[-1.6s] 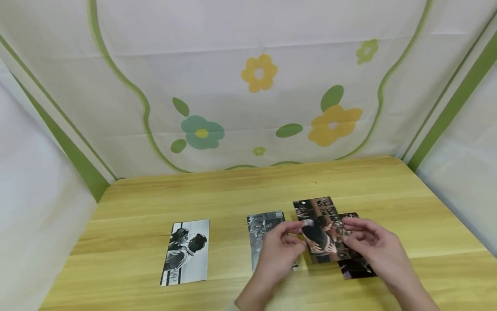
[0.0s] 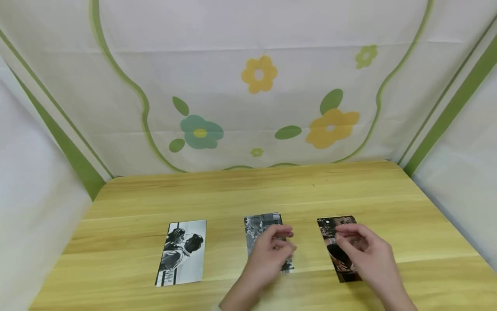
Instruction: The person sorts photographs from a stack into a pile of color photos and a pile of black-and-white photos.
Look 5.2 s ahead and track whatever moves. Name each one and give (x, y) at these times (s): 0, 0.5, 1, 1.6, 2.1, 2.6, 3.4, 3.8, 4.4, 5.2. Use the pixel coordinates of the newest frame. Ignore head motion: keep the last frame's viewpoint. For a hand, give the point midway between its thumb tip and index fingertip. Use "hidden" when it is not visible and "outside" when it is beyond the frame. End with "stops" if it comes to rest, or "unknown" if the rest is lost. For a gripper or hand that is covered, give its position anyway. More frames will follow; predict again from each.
black-and-white photo of a crowd: (262, 233) (262, 233) (262, 233) (268, 243) (267, 245) (267, 245) (269, 245) (274, 249) (272, 247) (270, 246)
left hand: (294, 240) (234, 240) (234, 240) (251, 245) (256, 243) (247, 235) (247, 237) (246, 238) (250, 240) (241, 236)
right hand: (337, 234) (301, 226) (302, 225) (281, 245) (279, 244) (279, 244) (281, 241) (279, 241) (282, 242) (278, 244)

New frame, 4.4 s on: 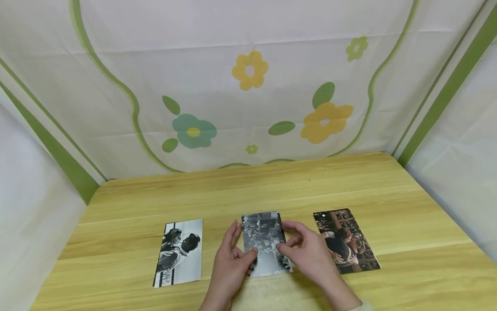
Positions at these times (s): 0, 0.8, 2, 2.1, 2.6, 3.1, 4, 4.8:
black-and-white photo of a crowd: (266, 244) (263, 243) (266, 244) (266, 243) (262, 233) (260, 230) stops
left hand: (247, 237) (238, 233) (247, 234) (246, 234) (239, 226) (236, 227) stops

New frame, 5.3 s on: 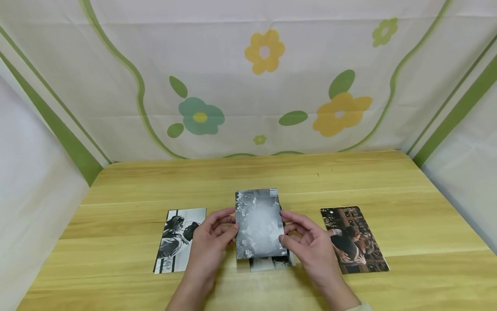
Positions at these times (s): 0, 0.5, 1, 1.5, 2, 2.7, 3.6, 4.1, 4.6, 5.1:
black-and-white photo of a crowd: (260, 223) (258, 223) (218, 230) (179, 239) stops
black-and-white close-up photo of a couple: (270, 263) (270, 263) (270, 263) (270, 263) (270, 263) (270, 263) (270, 263) (270, 263) (270, 238) (268, 239)
left hand: (237, 220) (234, 220) (194, 227) (156, 237) (156, 239) (189, 228) (244, 225) (250, 227) stops
right hand: (282, 229) (279, 229) (236, 236) (196, 244) (195, 239) (220, 234) (288, 217) (289, 220) (285, 223) (285, 223)

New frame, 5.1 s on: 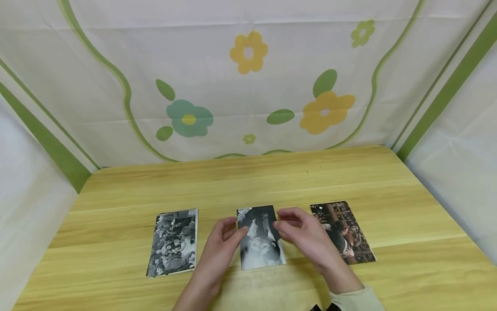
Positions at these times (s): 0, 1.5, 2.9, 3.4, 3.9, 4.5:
black-and-white close-up photo of a couple: (260, 237) (259, 238) (257, 214) (256, 214) (263, 215) (321, 215)
left hand: (241, 223) (241, 227) (232, 218) (230, 218) (240, 221) (303, 229)
right hand: (276, 220) (275, 222) (277, 216) (278, 218) (286, 219) (345, 222)

